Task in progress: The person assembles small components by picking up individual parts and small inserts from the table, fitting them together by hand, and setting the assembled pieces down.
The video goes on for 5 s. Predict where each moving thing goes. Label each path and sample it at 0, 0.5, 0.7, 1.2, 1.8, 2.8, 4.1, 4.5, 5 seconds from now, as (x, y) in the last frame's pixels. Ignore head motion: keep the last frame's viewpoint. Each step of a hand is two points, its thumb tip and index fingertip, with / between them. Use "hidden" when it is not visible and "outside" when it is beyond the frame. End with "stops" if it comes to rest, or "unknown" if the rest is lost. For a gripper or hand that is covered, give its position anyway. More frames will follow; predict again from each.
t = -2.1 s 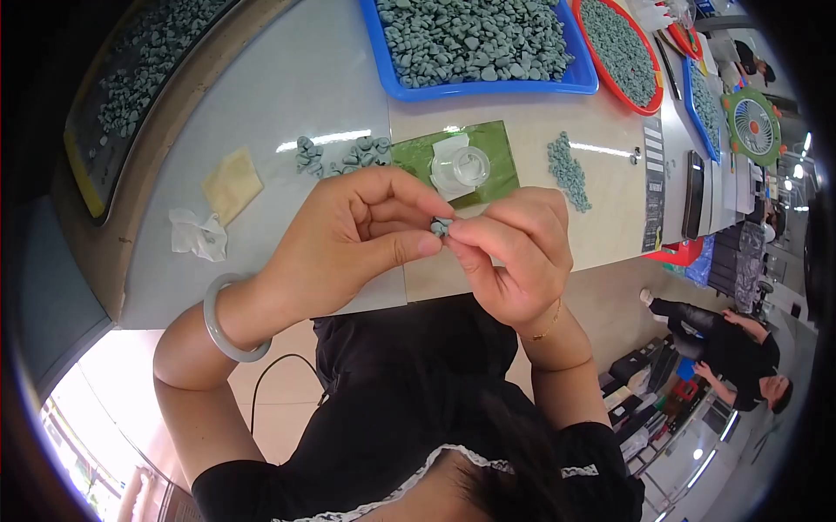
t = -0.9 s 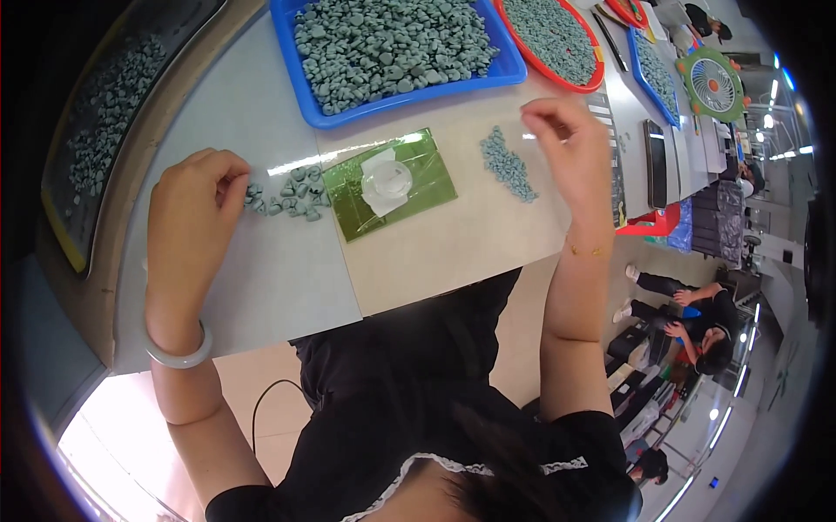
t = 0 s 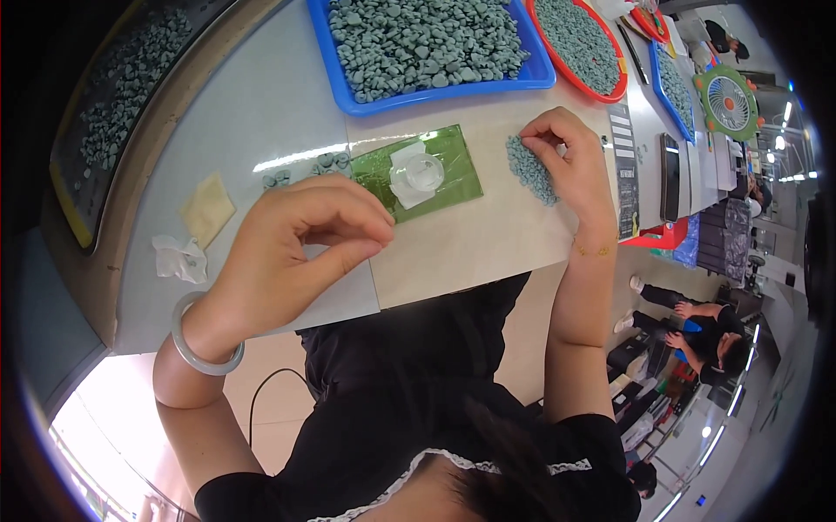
gray-green molded part: hidden hidden hidden hidden hidden (367, 220) (368, 240) (468, 16) hidden
tiny gray-green insert: hidden hidden hidden (399, 244) (392, 260) (424, 181) hidden hidden hidden
left hand: (367, 247)/(381, 237) (376, 255)/(384, 244) (376, 256)/(385, 250) (379, 255)/(382, 242) (377, 263)/(379, 262) (363, 239)/(368, 203) (353, 262)/(341, 181) (198, 159)/(198, 138) (271, 190)/(277, 170)
right hand: (533, 141)/(533, 137) (529, 140)/(529, 134) (528, 138)/(528, 132) (401, 252)/(408, 240) (394, 264)/(401, 248) (439, 186)/(436, 175) (382, 250)/(369, 219) (477, 46)/(468, 9) (580, 132)/(572, 117)

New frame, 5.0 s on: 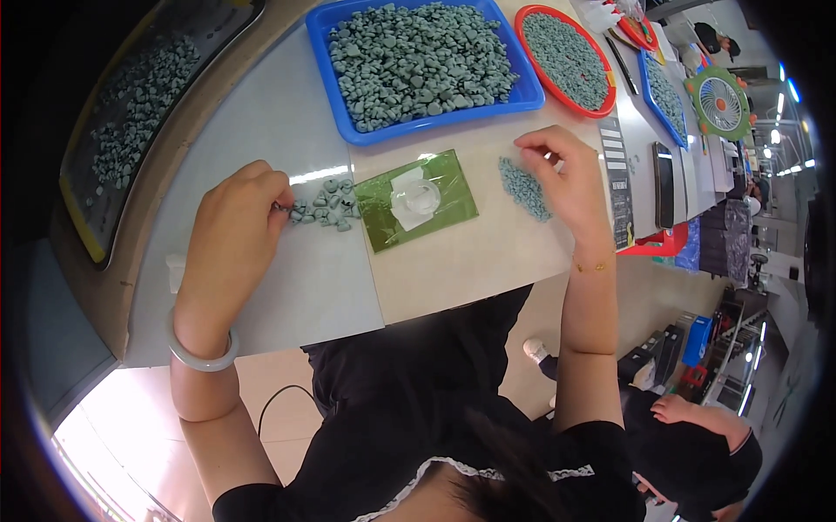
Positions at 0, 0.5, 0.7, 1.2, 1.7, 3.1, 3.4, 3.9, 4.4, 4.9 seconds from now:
gray-green molded part: (286, 209) (422, 249) (504, 274) (485, 287) hidden hidden (341, 246) (337, 243) (342, 252) (346, 263)
tiny gray-green insert: hidden hidden hidden hidden (392, 267) (375, 259) (396, 213) (388, 212) (357, 255) hidden
left hand: (274, 214)/(278, 199) (409, 221)/(411, 216) (495, 274)/(494, 270) (487, 298)/(483, 273) (368, 274)/(378, 264) (355, 265)/(366, 259) (343, 260)/(349, 233) (338, 264)/(338, 230) (347, 275)/(340, 238) (343, 283)/(344, 256)
right hand: (531, 151)/(525, 138) (567, 165)/(569, 159) (603, 173)/(606, 167) (797, 221)/(792, 210) (396, 272)/(396, 260) (381, 258)/(382, 245) (405, 213)/(405, 205) (405, 215)/(397, 205) (365, 262)/(360, 249) (373, 269)/(351, 264)

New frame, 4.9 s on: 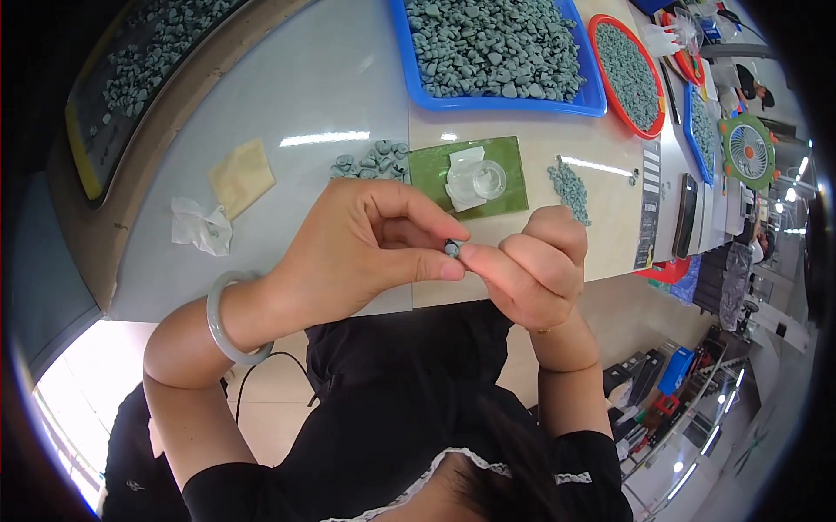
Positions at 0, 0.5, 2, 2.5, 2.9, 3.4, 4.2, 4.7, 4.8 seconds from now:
gray-green molded part: hidden hidden (432, 104) (499, 251) (479, 257) (480, 259) (469, 242) (441, 207) (441, 208)
tiny gray-green insert: hidden hidden hidden hidden hidden hidden (511, 218) (504, 193) (502, 192)
left hand: (451, 276)/(455, 239) (458, 278)/(460, 241) (420, 107)/(421, 107) (475, 233)/(489, 231) (470, 251)/(478, 244) (469, 261)/(472, 251) (460, 255)/(458, 237) (450, 226)/(446, 197) (448, 228)/(445, 194)
right hand: (472, 260)/(464, 252) (486, 271)/(482, 253) (598, 164)/(601, 160) (554, 213)/(561, 204) (476, 267)/(492, 257) (472, 267)/(486, 255) (508, 227)/(522, 216) (516, 198)/(522, 190) (515, 197)/(520, 189)

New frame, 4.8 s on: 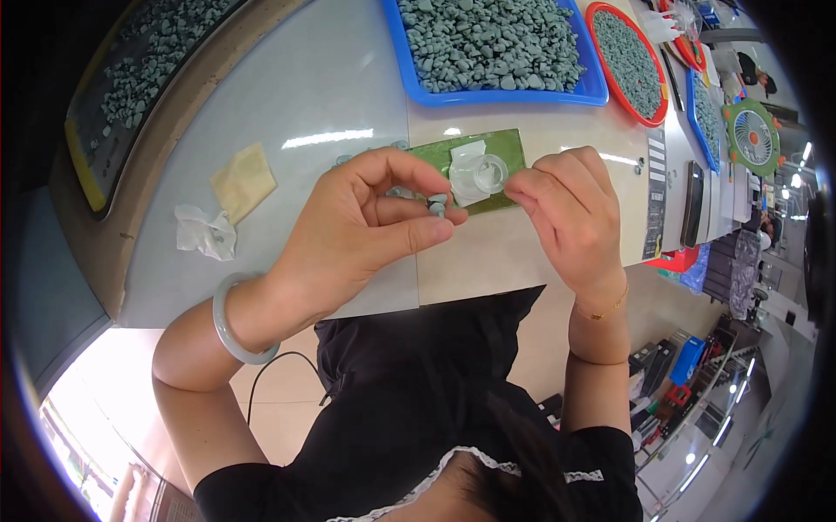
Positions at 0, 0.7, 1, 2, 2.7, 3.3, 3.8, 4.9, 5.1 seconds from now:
gray-green molded part: (438, 205) (458, 223) (457, 239) hidden hidden hidden hidden hidden hidden
tiny gray-green insert: (503, 187) (467, 231) hidden hidden hidden hidden hidden hidden hidden
gray-green molded part: hidden hidden hidden hidden hidden hidden (537, 286) (557, 359) (559, 351)
left hand: (445, 225)/(441, 191) (452, 247)/(451, 205) (453, 257)/(453, 223) (414, 163)/(421, 155) (387, 115)/(385, 105) (504, 267)/(506, 249) (538, 287)/(530, 266) (545, 363)/(557, 345) (554, 350)/(552, 334)
right hand: (516, 191)/(521, 183) (470, 236)/(480, 224) (473, 246)/(473, 239) (618, 139)/(625, 115) (618, 158)/(627, 156) (635, 187)/(644, 182) (642, 195)/(648, 192) unknown

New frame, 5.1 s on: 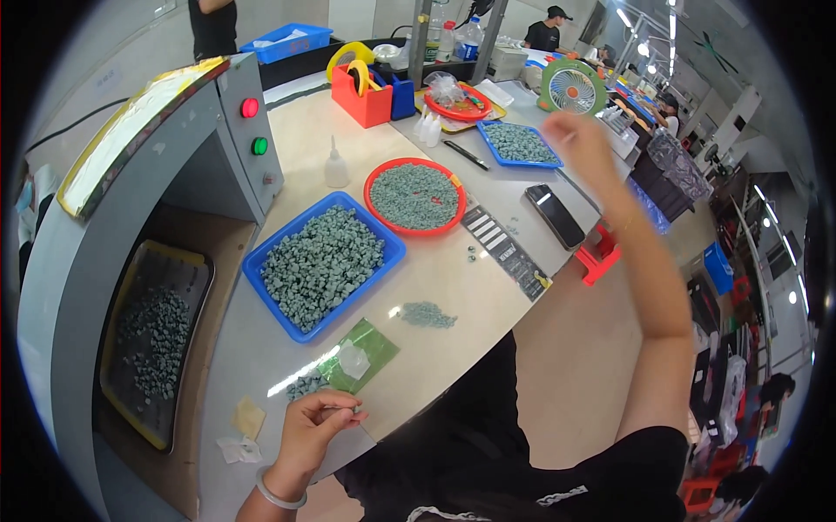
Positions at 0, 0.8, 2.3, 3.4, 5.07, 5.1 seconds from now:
gray-green molded part: (357, 410) hidden (319, 386) (328, 391) hidden hidden
left hand: (348, 410)/(349, 405) (333, 406)/(339, 403) (320, 394)/(317, 381) (326, 400)/(323, 387) (296, 380)/(291, 376) (296, 378)/(291, 375)
right hand: (549, 139)/(546, 134) (353, 406)/(331, 403) (347, 356)/(341, 354) (341, 389)/(328, 391) (382, 305)/(380, 300) (383, 307)/(381, 302)

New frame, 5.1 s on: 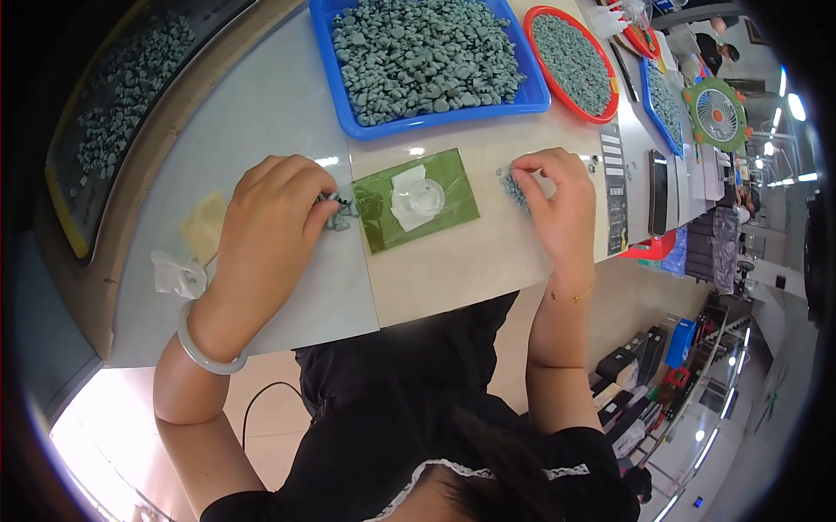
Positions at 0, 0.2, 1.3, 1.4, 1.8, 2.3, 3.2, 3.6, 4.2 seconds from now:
gray-green molded part: (328, 198) (338, 211) (411, 295) (410, 301) (415, 280) (406, 273) (390, 260) (384, 253) (385, 262)
tiny gray-green insert: hidden hidden hidden hidden hidden hidden (433, 209) (428, 233) hidden
left hand: (327, 205)/(323, 195) (326, 203)/(319, 192) (408, 304)/(412, 298) (406, 306)/(414, 299) (400, 283)/(401, 280) (388, 301)/(393, 297) (382, 278)/(392, 249) (381, 273)/(381, 238) (379, 281)/(382, 248)
right hand: (523, 172)/(524, 163) (512, 176)/(513, 167) (618, 192)/(639, 166) (750, 179)/(762, 176) (683, 211)/(693, 201) (408, 306)/(416, 293) (447, 207)/(449, 202) (429, 240)/(438, 229) (398, 271)/(397, 260)

